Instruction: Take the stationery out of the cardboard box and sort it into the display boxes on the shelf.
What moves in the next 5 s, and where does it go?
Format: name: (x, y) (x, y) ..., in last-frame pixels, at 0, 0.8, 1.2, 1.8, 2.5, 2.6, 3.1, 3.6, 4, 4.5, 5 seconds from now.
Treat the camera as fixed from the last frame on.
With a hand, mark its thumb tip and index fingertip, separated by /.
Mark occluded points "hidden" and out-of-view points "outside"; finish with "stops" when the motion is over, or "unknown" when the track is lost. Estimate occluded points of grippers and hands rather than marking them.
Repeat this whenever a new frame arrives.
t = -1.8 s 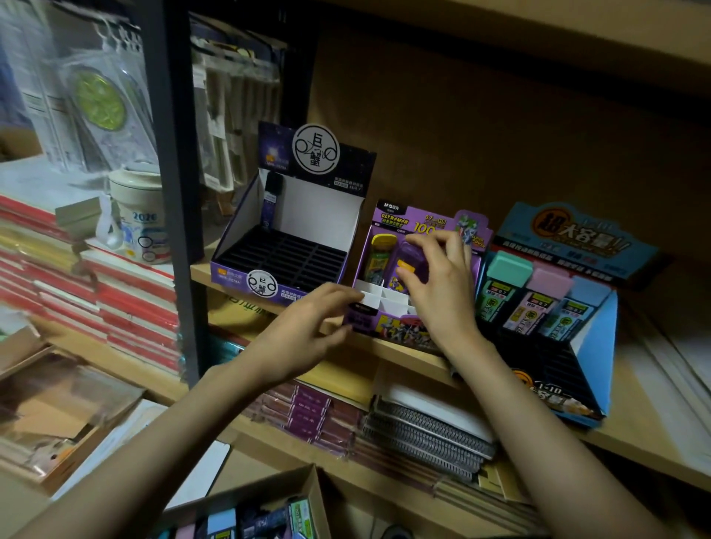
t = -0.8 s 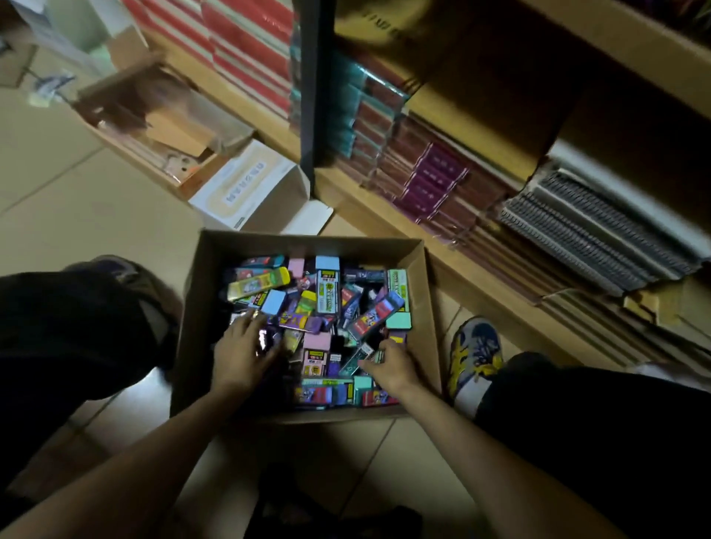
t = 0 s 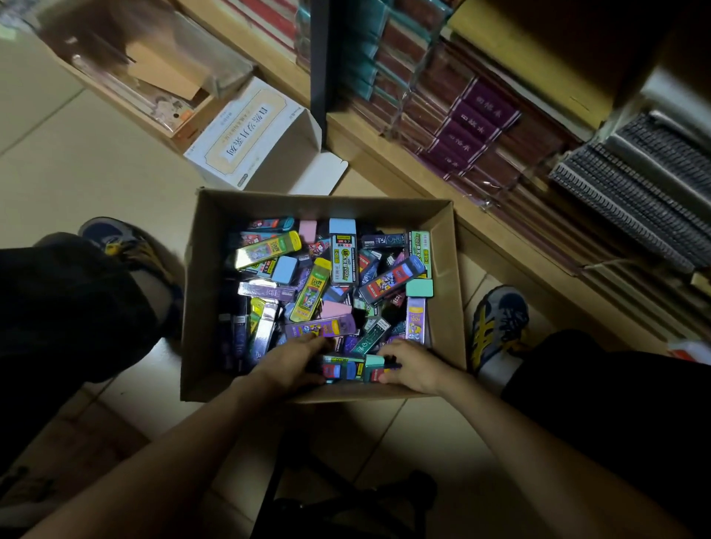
blue lead case with red label: hidden (413, 306) (444, 280) (479, 265) (618, 220) (655, 192) hidden hidden hidden hidden hidden
blue lead case with red label: (337, 370) (325, 275) (323, 246) (367, 233) (418, 67) (407, 8) outside hidden hidden hidden hidden
slim blue-pink lead tube with black cap: hidden (375, 291) (386, 269) (403, 255) (491, 111) (485, 46) outside outside hidden hidden hidden
slim purple lead tube with black cap: hidden (338, 329) (343, 303) (400, 316) (456, 231) (461, 196) outside outside outside outside outside
wide lead case with mint cap: (353, 361) (336, 250) (336, 225) (406, 203) (485, 9) outside hidden hidden hidden hidden hidden
left hand: (321, 377)/(332, 343) (337, 286)/(337, 282) (337, 258)/(329, 251) (395, 237)/(402, 236) (476, 103)/(455, 102) (473, 41)/(458, 50) outside unknown
right hand: (376, 375)/(373, 353) (401, 296)/(400, 280) (419, 262)/(413, 247) (429, 235)/(424, 222) (548, 187)/(493, 138) (570, 167)/(515, 125) outside outside unknown

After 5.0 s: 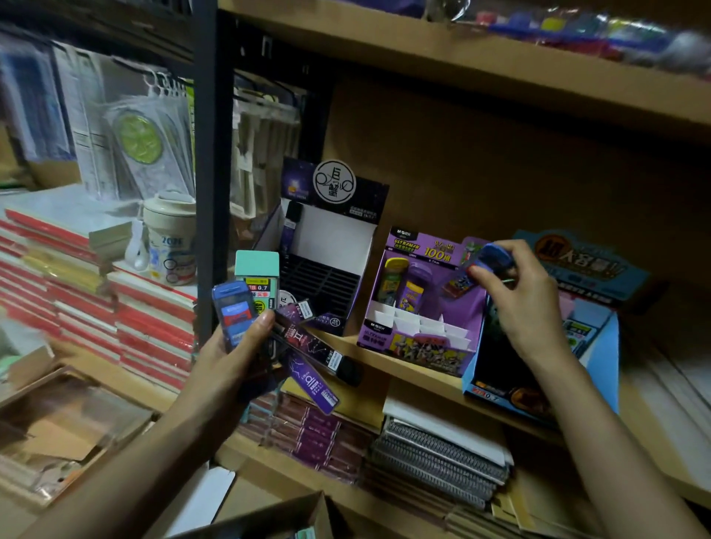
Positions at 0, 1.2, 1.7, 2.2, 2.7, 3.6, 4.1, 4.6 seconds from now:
blue lead case with red label: (475, 271) (439, 304) stops
blue lead case with red label: (240, 320) (258, 332) (296, 339) (293, 333) (166, 302) (157, 302) (149, 300) (147, 300)
slim dark red lead tube with black cap: (318, 349) (332, 361) (414, 319) (525, 272) (311, 213) (300, 232) stops
slim blue-pink lead tube with black cap: (298, 311) (315, 318) (358, 349) (353, 338) (237, 293) (230, 297) (225, 289) (327, 209)
slim purple lead tube with black cap: (309, 381) (327, 391) (350, 417) (352, 401) (244, 348) (229, 350) (230, 347) (223, 352)
wide lead case with mint cap: (258, 290) (275, 295) (320, 308) (315, 301) (183, 268) (175, 266) (168, 267) (168, 263)
left hand: (272, 313)/(280, 313) (285, 325)/(296, 314) (317, 348)/(326, 338) (316, 335)/(324, 329) (199, 292)/(215, 284) (184, 296)/(200, 290) (182, 289)/(199, 285) (183, 296)/(185, 283)
right hand: (468, 266)/(480, 251) (347, 373)/(347, 378) (446, 313)/(438, 311) (542, 255)/(542, 255) (307, 195)/(312, 193) (293, 221)/(310, 234) (235, 278)/(234, 283) (338, 196)/(340, 191)

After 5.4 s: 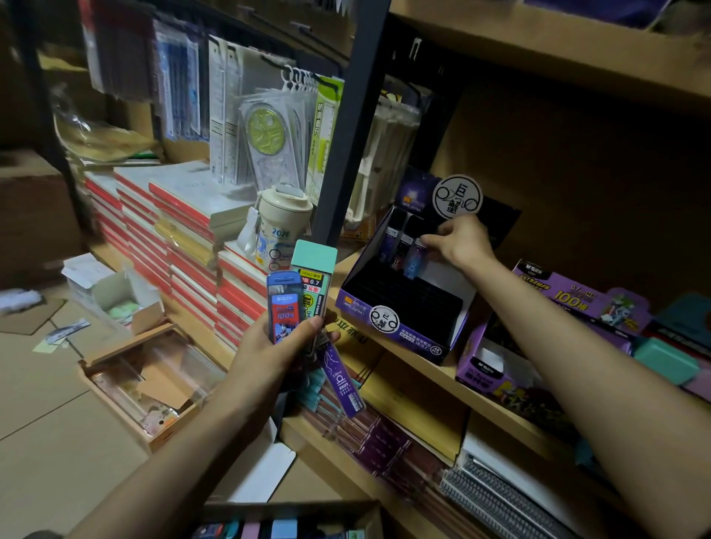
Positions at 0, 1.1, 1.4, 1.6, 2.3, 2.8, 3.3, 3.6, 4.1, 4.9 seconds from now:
blue lead case with red label: (286, 311) (310, 307) (285, 299) (285, 304) (292, 311) (332, 329) (427, 383) (467, 388) (467, 402) (477, 413)
slim purple lead tube with black cap: (340, 379) (383, 369) (439, 256) (441, 249) (432, 259) stops
wide lead case with mint cap: (311, 281) (334, 278) (311, 276) (313, 283) (323, 289) (366, 309) (509, 356) (702, 371) (652, 385) (669, 383)
left hand: (317, 319)/(315, 305) (342, 311)/(345, 306) (318, 296)/(325, 290) (318, 301)/(324, 293) (324, 313)/(330, 303) (367, 337)/(373, 325) (458, 407)/(455, 390) (480, 381)/(492, 389) (475, 395)/(490, 406) (494, 412)/(500, 411)
right hand: (421, 240)/(433, 238) (376, 355)/(377, 348) (439, 255)/(445, 250) (445, 246)/(449, 243) (439, 267)/(438, 274) (398, 287)/(387, 287) (559, 338)/(567, 335) outside (691, 379)/(710, 369) (661, 362)/(651, 357)

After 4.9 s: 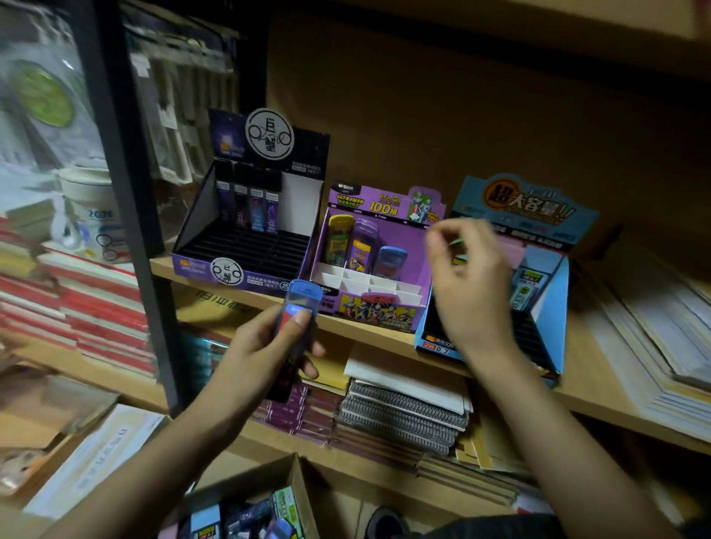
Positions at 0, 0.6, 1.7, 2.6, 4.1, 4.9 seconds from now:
blue lead case with red label: (294, 323) (339, 262) (388, 259) hidden hidden hidden
wide lead case with mint cap: (287, 511) (287, 511) (287, 511) (287, 511) outside outside
left hand: (304, 316)/(321, 317) (281, 291)/(270, 255) (283, 361)/(296, 312) outside outside outside
right hand: (428, 232)/(425, 231) (356, 235)/(354, 223) (395, 243)/(392, 225) outside outside outside

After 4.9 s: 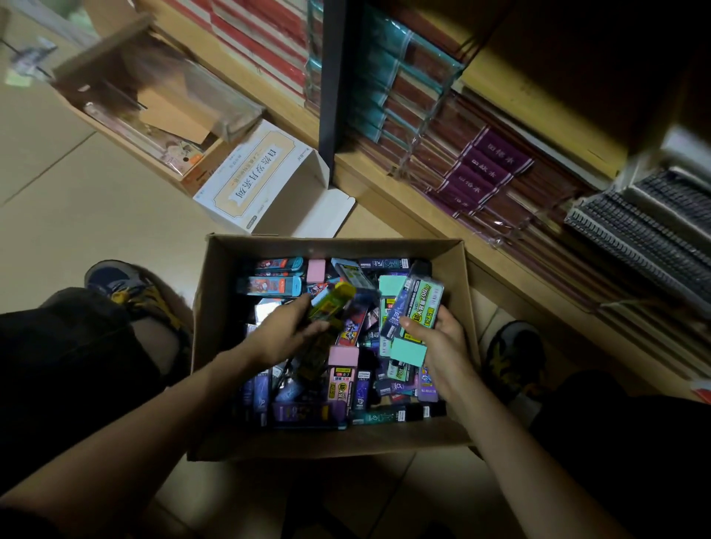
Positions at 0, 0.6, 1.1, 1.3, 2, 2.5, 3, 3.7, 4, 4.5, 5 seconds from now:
wide lead case with mint cap: (418, 321) (384, 347) (411, 359) (437, 349) (554, 304) (634, 242) hidden hidden outside hidden hidden
slim maroon Gemini lead tube with black cap: hidden hidden (379, 382) (388, 376) (436, 341) (506, 289) outside hidden hidden hidden hidden
slim dark blue lead tube with black cap: (399, 304) (361, 338) (366, 350) (382, 337) (470, 303) (479, 218) hidden hidden hidden hidden hidden
bunch of mint, blue and yellow lead cases: (322, 317) (337, 335) (341, 352) (361, 341) (438, 328) (454, 267) outside hidden hidden hidden hidden
left hand: (328, 322)/(323, 309) (373, 321)/(365, 323) (379, 349)/(379, 347) (396, 337)/(395, 334) (494, 305)/(486, 298) (551, 236)/(485, 220) unknown
right hand: (399, 322)/(404, 305) (364, 348)/(365, 323) (389, 359)/(389, 340) (413, 351)/(413, 328) (521, 290)/(523, 273) (662, 219)/(621, 193) unknown

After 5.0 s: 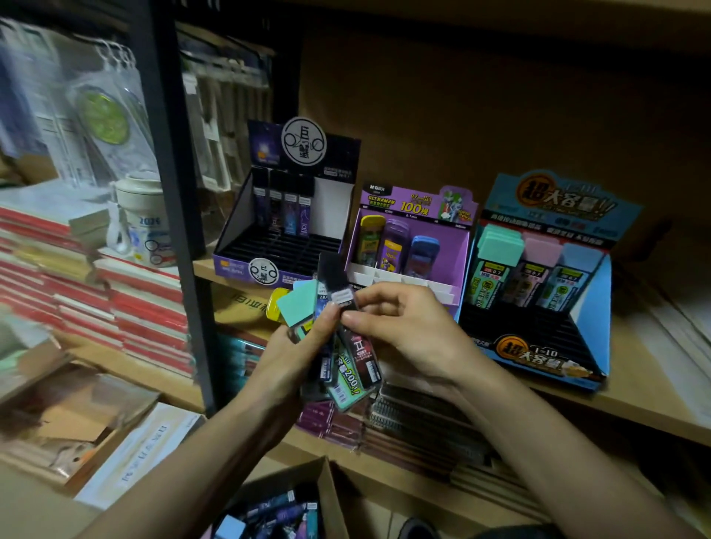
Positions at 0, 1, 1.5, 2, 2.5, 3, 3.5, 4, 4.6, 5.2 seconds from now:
slim maroon Gemini lead tube with black cap: (354, 332) (312, 184) (317, 206) (317, 210) (317, 212) (317, 212) (317, 212) (317, 212) (317, 212) hidden
slim dark blue lead tube with black cap: (327, 302) (152, 240) (133, 252) (153, 257) (163, 259) (218, 279) (307, 183) (335, 206) (334, 208) hidden
bunch of mint, blue and yellow lead cases: (318, 339) (156, 276) (131, 290) (152, 291) (159, 291) (209, 318) (209, 310) (196, 308) (190, 311) (200, 286)
left hand: (338, 310)/(354, 305) (170, 242)/(190, 253) (146, 258)/(160, 259) (161, 263)/(180, 266) (170, 265)/(188, 267) (228, 278)/(243, 287) (209, 268)/(238, 289) (193, 266)/(224, 296) (185, 269)/(220, 295) (199, 236)/(230, 268)
right hand: (338, 322)/(341, 308) (311, 168)/(321, 166) (324, 191)/(320, 162) (329, 182)/(329, 178) (284, 169)/(286, 171) (216, 270)/(215, 264) (309, 158)/(322, 131) (333, 185)/(332, 171) (336, 188)/(337, 172) (274, 189)/(273, 201)

